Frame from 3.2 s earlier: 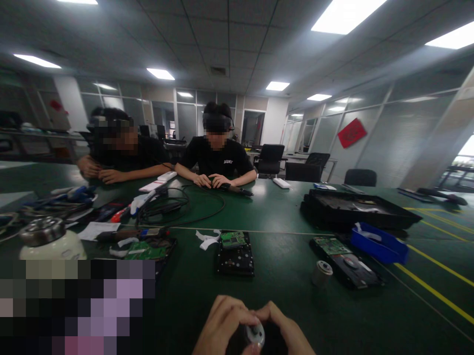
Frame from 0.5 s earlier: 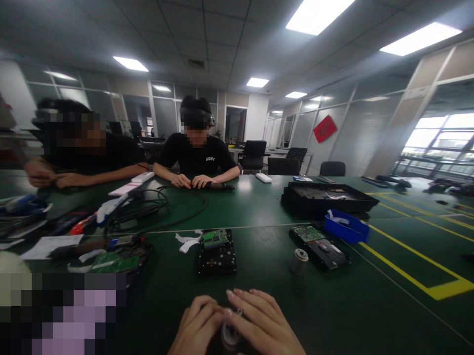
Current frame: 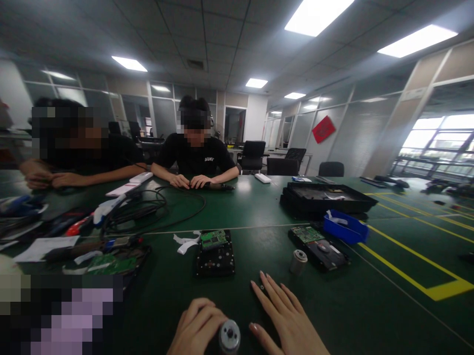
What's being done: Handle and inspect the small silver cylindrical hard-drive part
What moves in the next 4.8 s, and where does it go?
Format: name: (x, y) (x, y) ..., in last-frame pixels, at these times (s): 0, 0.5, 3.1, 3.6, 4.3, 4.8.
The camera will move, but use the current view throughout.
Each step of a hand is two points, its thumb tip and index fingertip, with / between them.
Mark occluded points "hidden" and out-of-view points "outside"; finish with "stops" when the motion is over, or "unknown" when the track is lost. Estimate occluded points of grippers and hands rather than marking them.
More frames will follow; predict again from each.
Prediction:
small silver metal cylinder: (229, 338) (228, 339) hidden hidden (233, 354) (229, 354)
right hand: (254, 327)/(251, 283) (241, 353)/(223, 323) unknown

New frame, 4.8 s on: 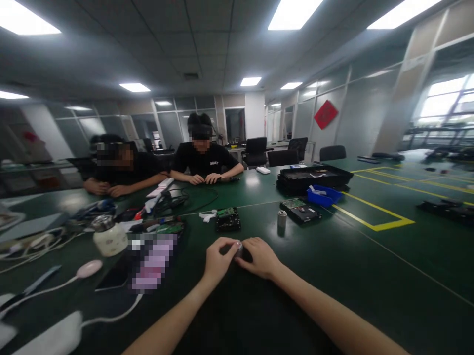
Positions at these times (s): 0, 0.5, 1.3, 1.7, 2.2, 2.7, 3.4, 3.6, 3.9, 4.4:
small silver metal cylinder: (238, 250) (238, 257) (234, 261) (233, 261) (234, 259) (235, 266) (230, 266) stops
left hand: (238, 241)/(239, 243) (234, 245)/(233, 244) (209, 257)/(206, 255) (217, 247)/(216, 247) (228, 249)/(228, 246) (233, 254)/(232, 253) (239, 268)/(234, 265) (238, 269)/(235, 265) (239, 269)/(235, 266) (237, 266)/(232, 261)

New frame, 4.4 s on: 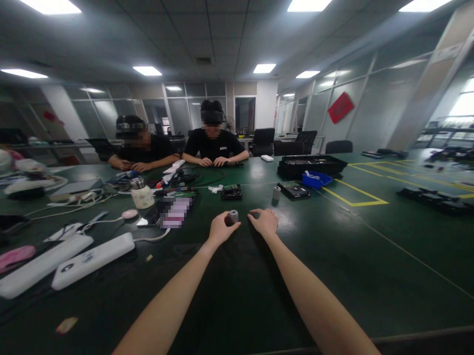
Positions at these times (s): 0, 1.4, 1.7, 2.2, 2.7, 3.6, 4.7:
left hand: (238, 218)/(235, 215) (240, 220)/(237, 218) (241, 222)/(233, 209) (236, 212)/(234, 211) (218, 214)/(215, 214) (236, 211)/(237, 212) (233, 213)/(236, 210)
right hand: (252, 212)/(256, 211) (237, 213)/(236, 213) (243, 207)/(244, 205) (235, 216)/(236, 213) (232, 221)/(234, 216) stops

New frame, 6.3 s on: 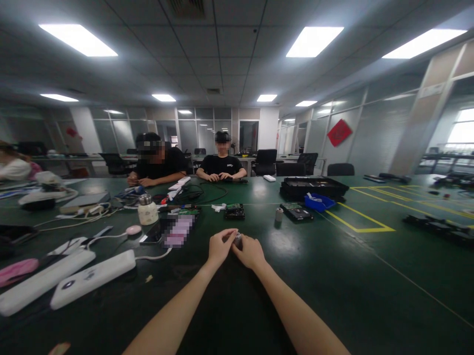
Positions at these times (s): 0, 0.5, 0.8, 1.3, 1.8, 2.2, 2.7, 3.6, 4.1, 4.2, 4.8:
left hand: (236, 232)/(237, 231) (237, 233)/(238, 233) (237, 235)/(238, 228) (241, 242)/(240, 235) (243, 243)/(240, 237) (242, 243)/(241, 237) (241, 240)/(241, 238) (233, 230)/(233, 230) (224, 232)/(221, 233) (227, 229)/(225, 229) (235, 233)/(234, 233)
right hand: (232, 244)/(237, 241) (231, 247)/(238, 226) (233, 250)/(235, 232) (238, 233)/(237, 231) (249, 235)/(252, 233) (251, 233)/(254, 232) (237, 232)/(236, 230) (232, 242)/(233, 238) (231, 246)/(233, 239) stops

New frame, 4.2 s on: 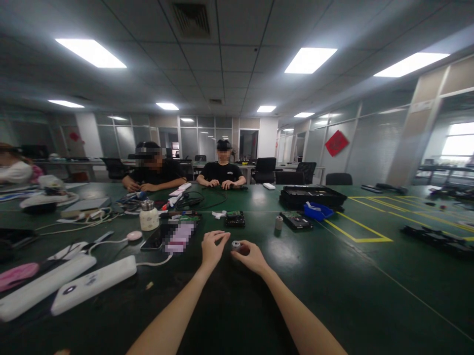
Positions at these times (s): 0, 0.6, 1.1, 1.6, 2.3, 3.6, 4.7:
left hand: (228, 235)/(226, 235) (236, 239)/(235, 240) (236, 239)/(235, 240) (236, 241)/(236, 241) (236, 251)/(234, 246) (239, 257)/(233, 252) (232, 243)/(230, 240)
right hand: (232, 253)/(234, 246) (233, 252)/(234, 247) (233, 254)/(234, 247) (233, 255)/(234, 248) (236, 248)/(234, 236) (249, 241)/(249, 238) (234, 260)/(233, 247)

